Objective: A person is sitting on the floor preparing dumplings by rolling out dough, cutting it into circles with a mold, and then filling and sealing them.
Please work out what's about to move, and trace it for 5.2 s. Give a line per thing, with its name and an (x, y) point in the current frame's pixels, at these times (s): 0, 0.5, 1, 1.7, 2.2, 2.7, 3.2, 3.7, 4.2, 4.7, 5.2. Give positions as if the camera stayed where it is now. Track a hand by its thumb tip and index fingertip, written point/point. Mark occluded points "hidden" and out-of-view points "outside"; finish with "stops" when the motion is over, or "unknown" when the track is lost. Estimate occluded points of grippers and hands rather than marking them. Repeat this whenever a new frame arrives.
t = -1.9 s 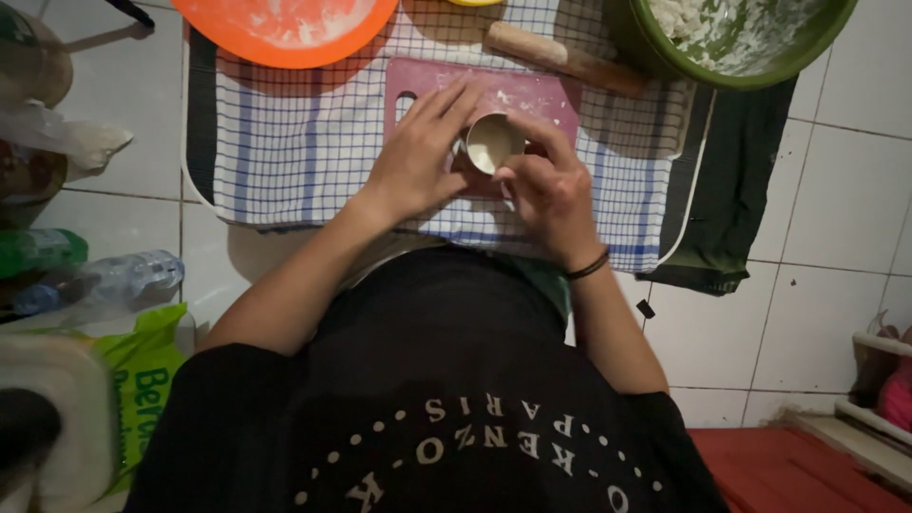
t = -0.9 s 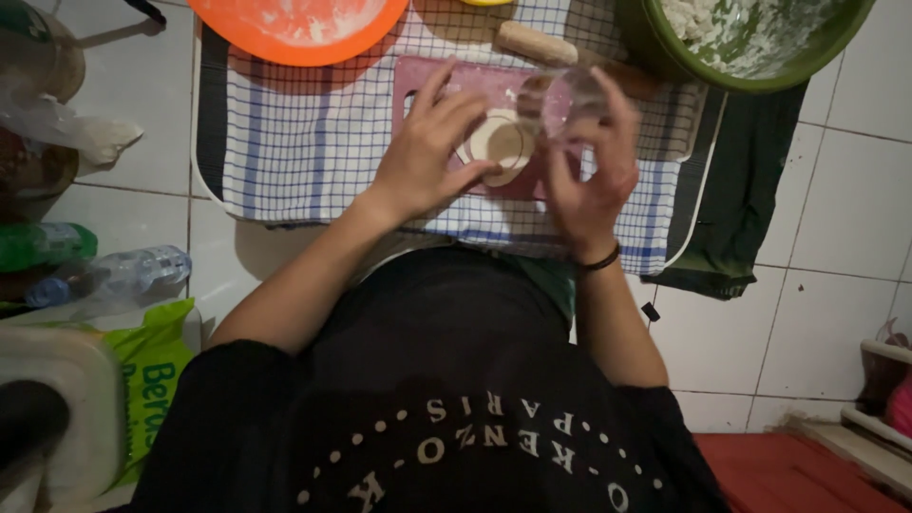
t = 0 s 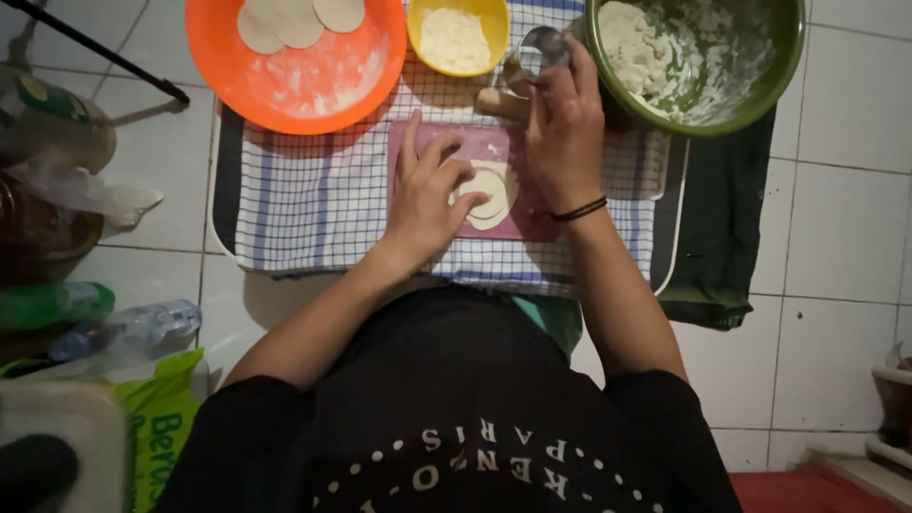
metal ring cutter: (540, 54) (533, 72) stops
round dough wrapper: (484, 194) (483, 193) (461, 192) (289, 76) (274, 64) (288, 43) stops
dough trimming scrap: (487, 224) (487, 224) (487, 224) (487, 224) (487, 224) (487, 224) (480, 193) (498, 171) (492, 171) (487, 175) (491, 164)
left hand: (482, 193)/(470, 179) (478, 174)/(471, 171) (465, 198)/(458, 175) (256, 71)/(259, 66) (228, 60)/(216, 33) (425, 239)/(412, 200) (461, 208)/(460, 167) (497, 187)/(489, 165) (492, 173)/(489, 167) (481, 190)/(495, 152) (484, 181)/(481, 174)
right hand: (531, 92)/(538, 86) (515, 139)/(520, 116) (467, 186)/(475, 179) (296, 68)/(294, 60) (279, 59)/(276, 39) (498, 179)/(489, 163) (492, 227)/(498, 176) (507, 176)/(505, 172) (504, 171)/(494, 165) (504, 182)/(492, 157) (484, 179)/(490, 160)

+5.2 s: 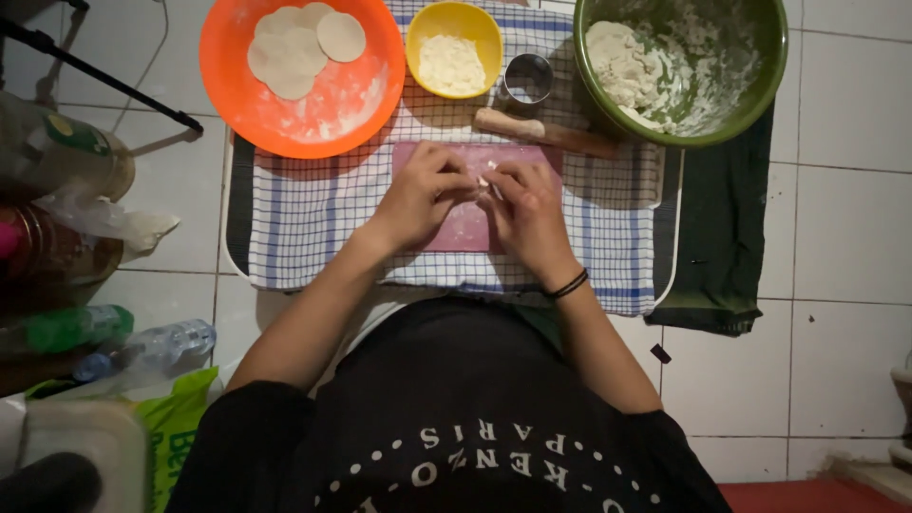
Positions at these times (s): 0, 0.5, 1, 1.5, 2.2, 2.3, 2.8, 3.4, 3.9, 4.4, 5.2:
dough trimming scrap: (483, 181) (482, 182) (478, 186) (482, 180) (482, 180) (483, 182) (487, 171) (489, 188) (498, 203) (492, 181) (492, 181)
left hand: (478, 198)/(475, 191) (471, 193)/(476, 175) (472, 197)/(473, 171) (473, 200)/(475, 174) (476, 198)/(476, 178) (477, 198)/(476, 179) (477, 193)/(479, 170) (490, 203)/(489, 171) (494, 205)/(500, 186) (603, 101)/(602, 88) (646, 37)/(645, 39)
right hand: (477, 196)/(482, 178) (488, 185)/(486, 179) (493, 181)/(486, 172) (494, 185)/(488, 173) (481, 187)/(487, 169) (487, 183)/(488, 175) (498, 180)/(492, 165) (488, 198)/(493, 181) (541, 225)/(541, 214) (645, 115)/(650, 89) (617, 123)/(605, 117)

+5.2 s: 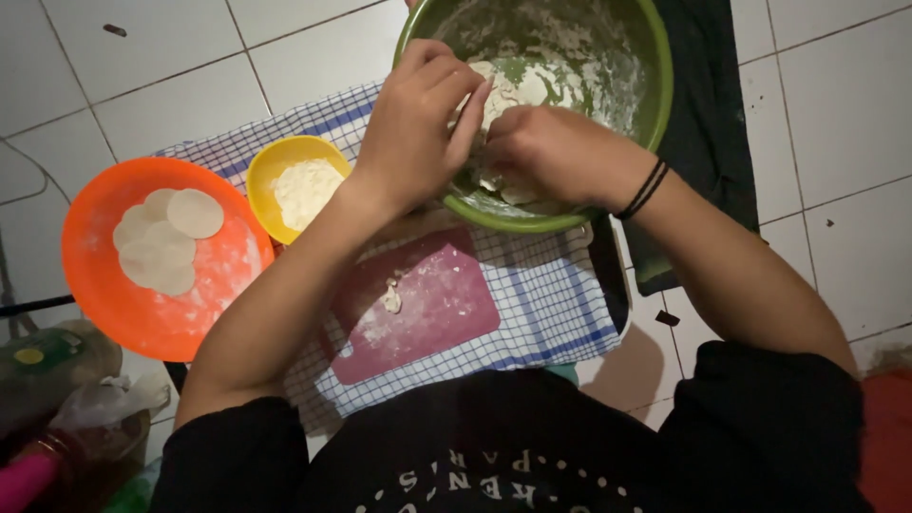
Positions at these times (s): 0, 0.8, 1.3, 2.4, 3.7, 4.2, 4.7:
small pinch of dough: hidden (496, 133) (512, 128) (526, 127) (496, 201) (392, 298) (394, 272)
left hand: (483, 92)/(483, 93) (479, 144)/(497, 116) (488, 147)/(495, 116) (504, 145)/(508, 121) (470, 206)/(462, 180) (392, 305)/(375, 277) (414, 297)/(392, 266)
right hand: (511, 176)/(495, 171) (525, 143)/(517, 138) (533, 124)/(528, 108) (549, 130)/(531, 96) (527, 220)/(513, 203) (420, 301)/(397, 304) (389, 296)/(388, 291)

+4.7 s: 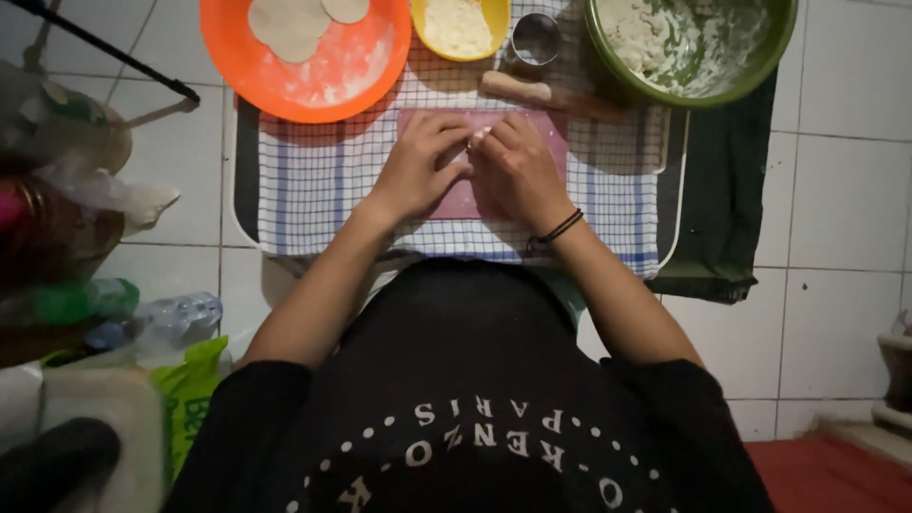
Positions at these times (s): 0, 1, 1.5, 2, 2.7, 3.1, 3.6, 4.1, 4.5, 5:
dough trimming scrap: (462, 171) (462, 171) (462, 171) (462, 171) (462, 171) (469, 170) (473, 169) (494, 150) (489, 157) (487, 161)
small pinch of dough: (477, 137) (486, 154) (495, 153) (492, 145) (475, 161) hidden hidden hidden hidden hidden
left hand: (477, 173)/(473, 134) (493, 171)/(489, 146) (491, 151)/(491, 144) (495, 152)/(496, 139) (464, 166)/(467, 165) (457, 165)/(457, 164) (468, 173)/(470, 171) (488, 165)/(488, 147) (487, 171)/(489, 155) (488, 169)/(486, 163)
right hand: (469, 153)/(471, 147) (492, 159)/(492, 149) (488, 163)/(493, 141) (492, 154)/(493, 142) (477, 170)/(478, 159) (467, 183)/(475, 161) (470, 176)/(469, 173) (492, 155)/(506, 145) (502, 158)/(491, 153) (498, 164)/(482, 166)

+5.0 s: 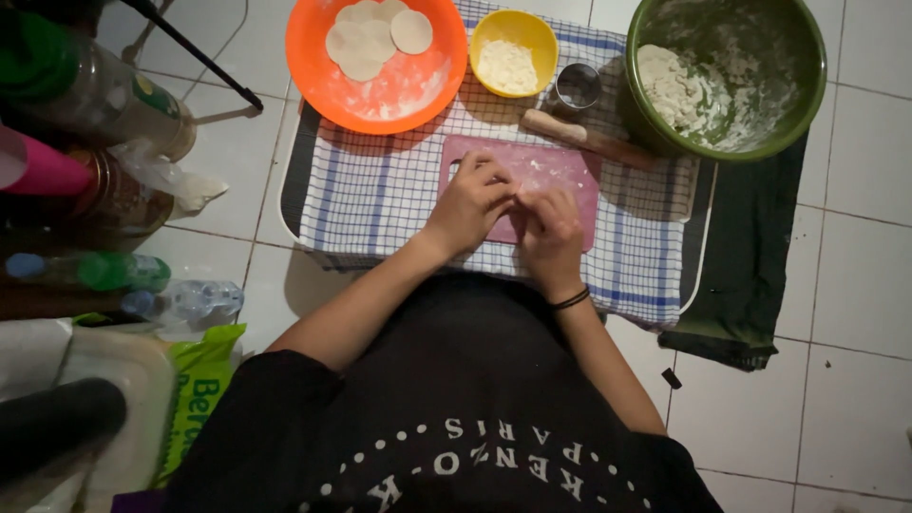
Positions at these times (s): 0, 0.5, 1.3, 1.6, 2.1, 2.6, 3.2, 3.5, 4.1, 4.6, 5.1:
right hand: (528, 200)/(513, 199) (550, 197)/(542, 175) (545, 194)/(542, 179) (515, 201)/(523, 183) (525, 199)/(525, 188) (524, 203)/(515, 204) (521, 199)/(510, 202) (529, 196)/(524, 192) (528, 198)/(524, 192) (524, 196)/(517, 196) (522, 196)/(513, 198)

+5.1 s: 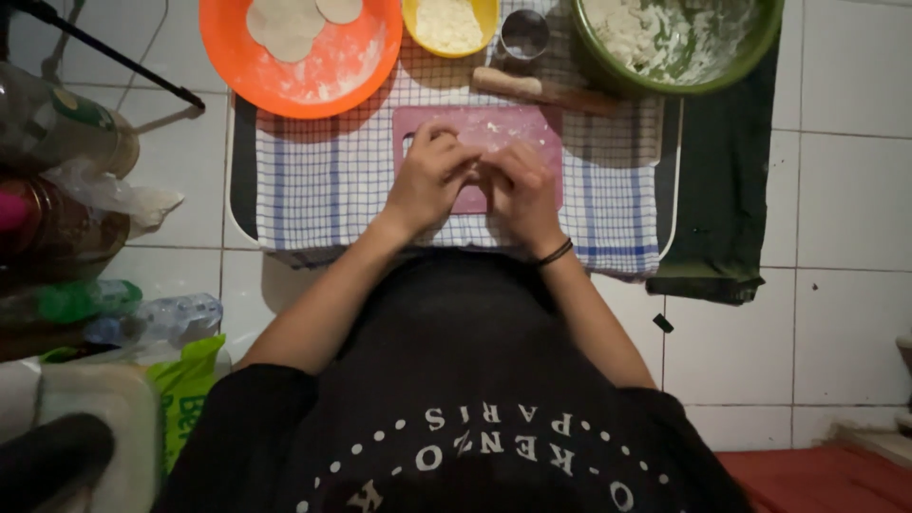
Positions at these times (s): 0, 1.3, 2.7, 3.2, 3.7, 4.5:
right hand: (486, 161)/(476, 164) (482, 166)/(482, 163) (494, 188)/(500, 166) (490, 190)/(492, 159) (493, 176)/(491, 150) (485, 174)/(500, 139)

